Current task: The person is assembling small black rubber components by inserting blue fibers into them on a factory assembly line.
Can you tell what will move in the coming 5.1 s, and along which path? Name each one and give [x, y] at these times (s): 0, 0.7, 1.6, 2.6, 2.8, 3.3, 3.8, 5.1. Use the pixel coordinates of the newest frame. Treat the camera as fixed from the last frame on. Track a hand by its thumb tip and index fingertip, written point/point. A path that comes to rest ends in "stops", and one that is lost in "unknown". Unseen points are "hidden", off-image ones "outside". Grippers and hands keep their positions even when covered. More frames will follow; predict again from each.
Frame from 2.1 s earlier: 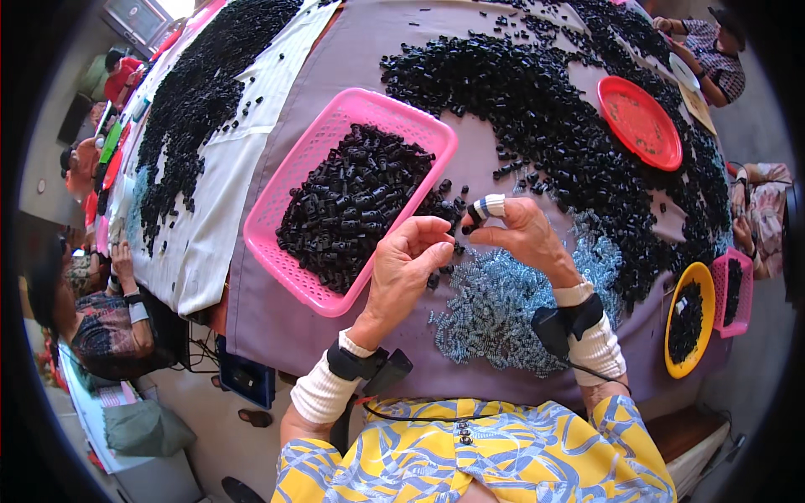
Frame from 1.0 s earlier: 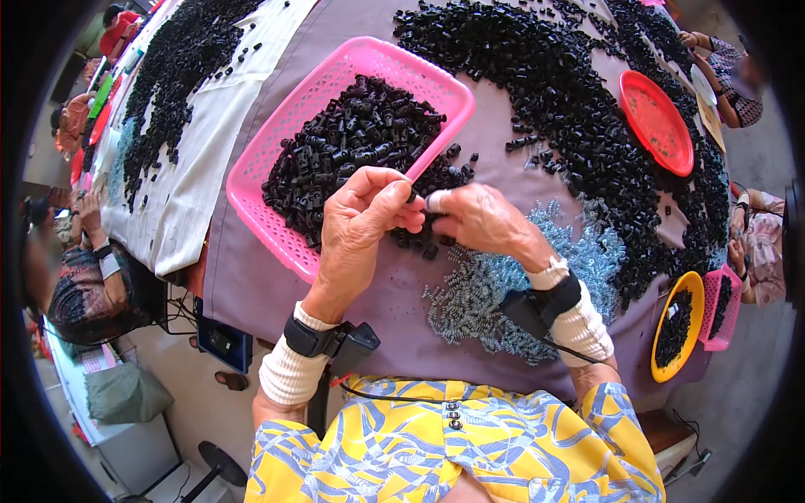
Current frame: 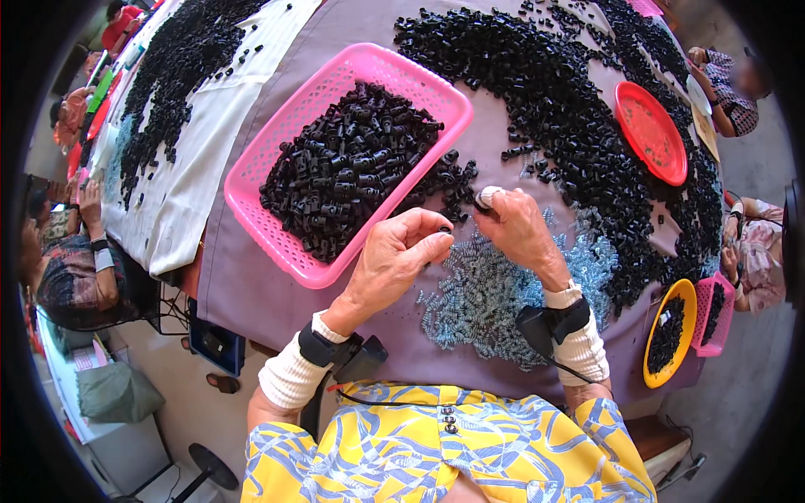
small black rubber socket: [445, 230] [436, 228] [439, 258] [438, 218] [435, 211] [420, 201] [441, 193] [454, 195]
left hand: [444, 239]/[446, 230] [437, 238]/[441, 221] [435, 267]/[442, 249] [432, 228]/[439, 207] [428, 219]/[434, 198] [420, 211]/[426, 195] [445, 201]/[450, 185] [454, 206]/[459, 182]
right hand: [478, 216]/[487, 213] [462, 225]/[462, 215] [441, 262]/[450, 242] [442, 217]/[442, 201] [455, 203]/[455, 194] [460, 219]/[464, 211] [464, 202]/[457, 191] [472, 199]/[484, 193]

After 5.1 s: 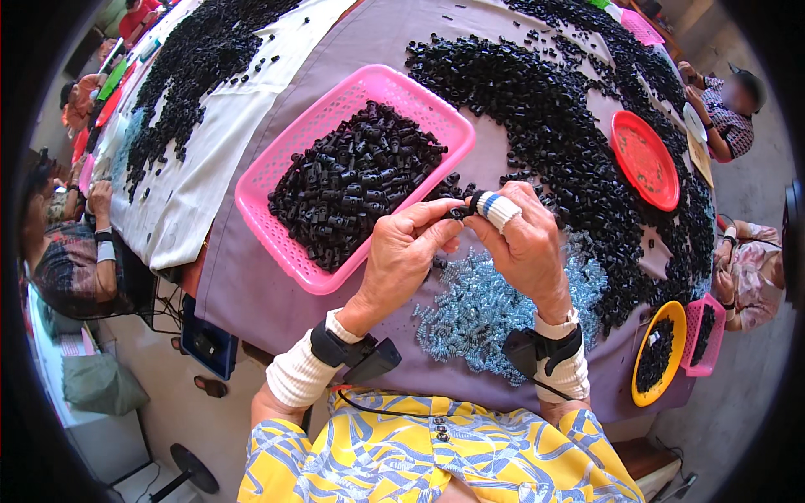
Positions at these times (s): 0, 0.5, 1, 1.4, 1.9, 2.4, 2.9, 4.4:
left hand: [453, 224]/[460, 202] [452, 226]/[456, 205] [449, 224]/[456, 203] [447, 227]/[453, 209] [446, 227]/[455, 210] [449, 225]/[458, 211] [444, 213]/[462, 221] [383, 193]/[387, 188]
right hand: [471, 218]/[482, 213] [475, 224]/[477, 220] [472, 219]/[480, 217] [474, 228]/[476, 219] [474, 236]/[475, 226] [467, 236]/[473, 227] [455, 230]/[471, 221] [442, 265]/[450, 253]

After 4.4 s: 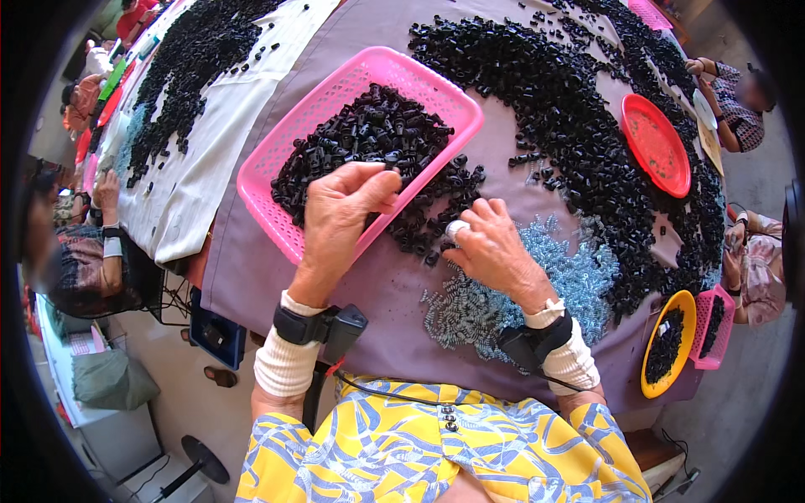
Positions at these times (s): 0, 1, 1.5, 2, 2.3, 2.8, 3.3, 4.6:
small black rubber socket: hidden hidden [434, 211] [438, 212] [442, 214] [447, 213] [461, 221] [408, 182]
left hand: [388, 175]/[393, 171] [433, 211]/[438, 207] [421, 203]/[432, 202] [428, 209]/[437, 201] [433, 213]/[443, 204] [436, 212]/[445, 203] [454, 224]/[462, 212] [407, 191]/[412, 177]
right hand: [451, 250]/[459, 238] [500, 204]/[508, 194] [502, 211]/[508, 201] [504, 213]/[505, 210] [504, 218]/[502, 215] [483, 237]/[487, 227] [473, 229]/[481, 215] [469, 224]/[468, 218]

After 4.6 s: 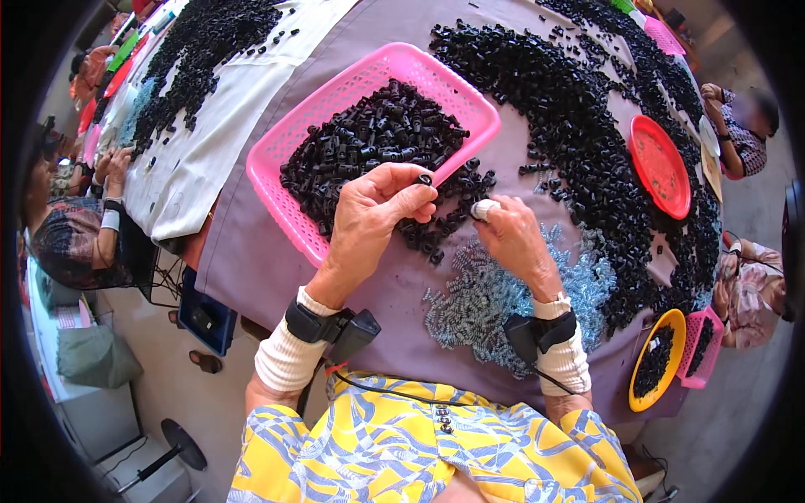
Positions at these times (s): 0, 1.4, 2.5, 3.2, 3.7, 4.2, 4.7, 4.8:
small black rubber socket: [425, 180] [468, 205] stops
left hand: [424, 188]/[429, 175] [465, 213]/[473, 201] [472, 215]/[476, 195] [464, 218]/[470, 194] [467, 214]/[472, 191] [461, 214]/[470, 193] [463, 217]/[478, 192] [463, 217]/[477, 193]
right hand: [476, 227]/[476, 221] [480, 225]/[491, 210] [492, 214]/[505, 209] [483, 219]/[495, 207] [487, 213]/[498, 198] [486, 214]/[497, 205] [492, 218]/[495, 205] [492, 218]/[496, 204]

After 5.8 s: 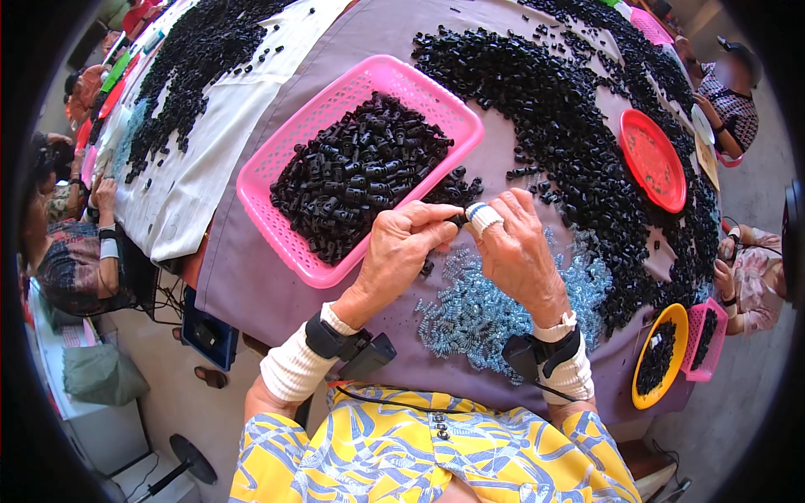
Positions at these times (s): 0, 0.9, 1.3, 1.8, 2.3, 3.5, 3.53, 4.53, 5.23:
small black rubber socket: [454, 221] [456, 220] [459, 222] [466, 224] [471, 222] hidden hidden hidden hidden
left hand: [450, 227]/[457, 210] [450, 227]/[457, 212] [447, 214]/[461, 215] [455, 219]/[472, 231] [459, 215]/[472, 223] [352, 183]/[348, 164] [353, 185]/[351, 167] [416, 219]/[420, 210] [440, 214]/[440, 198]
right hand: [479, 230]/[478, 221] [459, 235]/[470, 223] [460, 231]/[479, 219] [464, 232]/[482, 219] [468, 227]/[485, 223] [443, 251]/[445, 243] [439, 257]/[441, 247] [454, 244]/[453, 236] [485, 233]/[489, 224]

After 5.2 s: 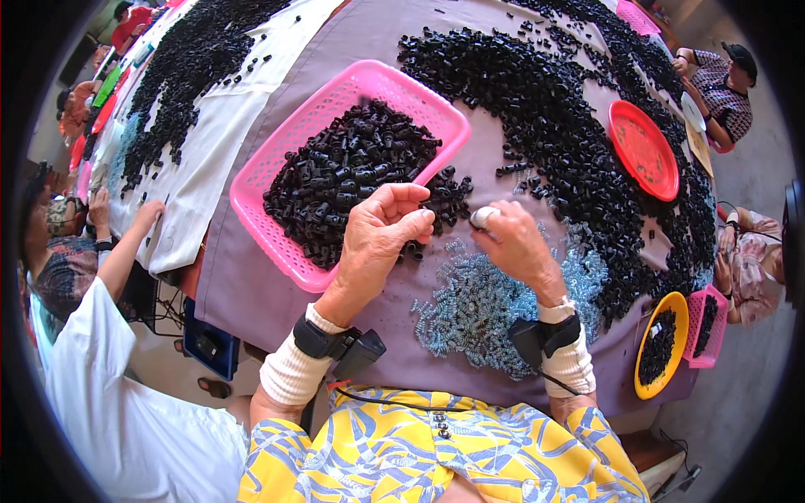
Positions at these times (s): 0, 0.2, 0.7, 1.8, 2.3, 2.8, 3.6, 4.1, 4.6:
small black rubber socket: hidden hidden [434, 219] [442, 233] [444, 232] [399, 188] [400, 200] [439, 213] [443, 217]
left hand: [429, 215]/[428, 199] [426, 219]/[427, 202] [436, 226]/[435, 211] [439, 242]/[443, 223] [438, 243]/[444, 223] [407, 202]/[407, 182] [405, 209]/[404, 191] [445, 221]/[446, 208] [449, 224]/[449, 211]
right hand: [476, 231]/[480, 222] [462, 242]/[463, 239] [463, 235]/[468, 228] [457, 233]/[455, 209] [454, 233]/[452, 208] [458, 217]/[461, 208] [441, 235]/[439, 230] [460, 232]/[461, 215] [455, 243]/[467, 224]

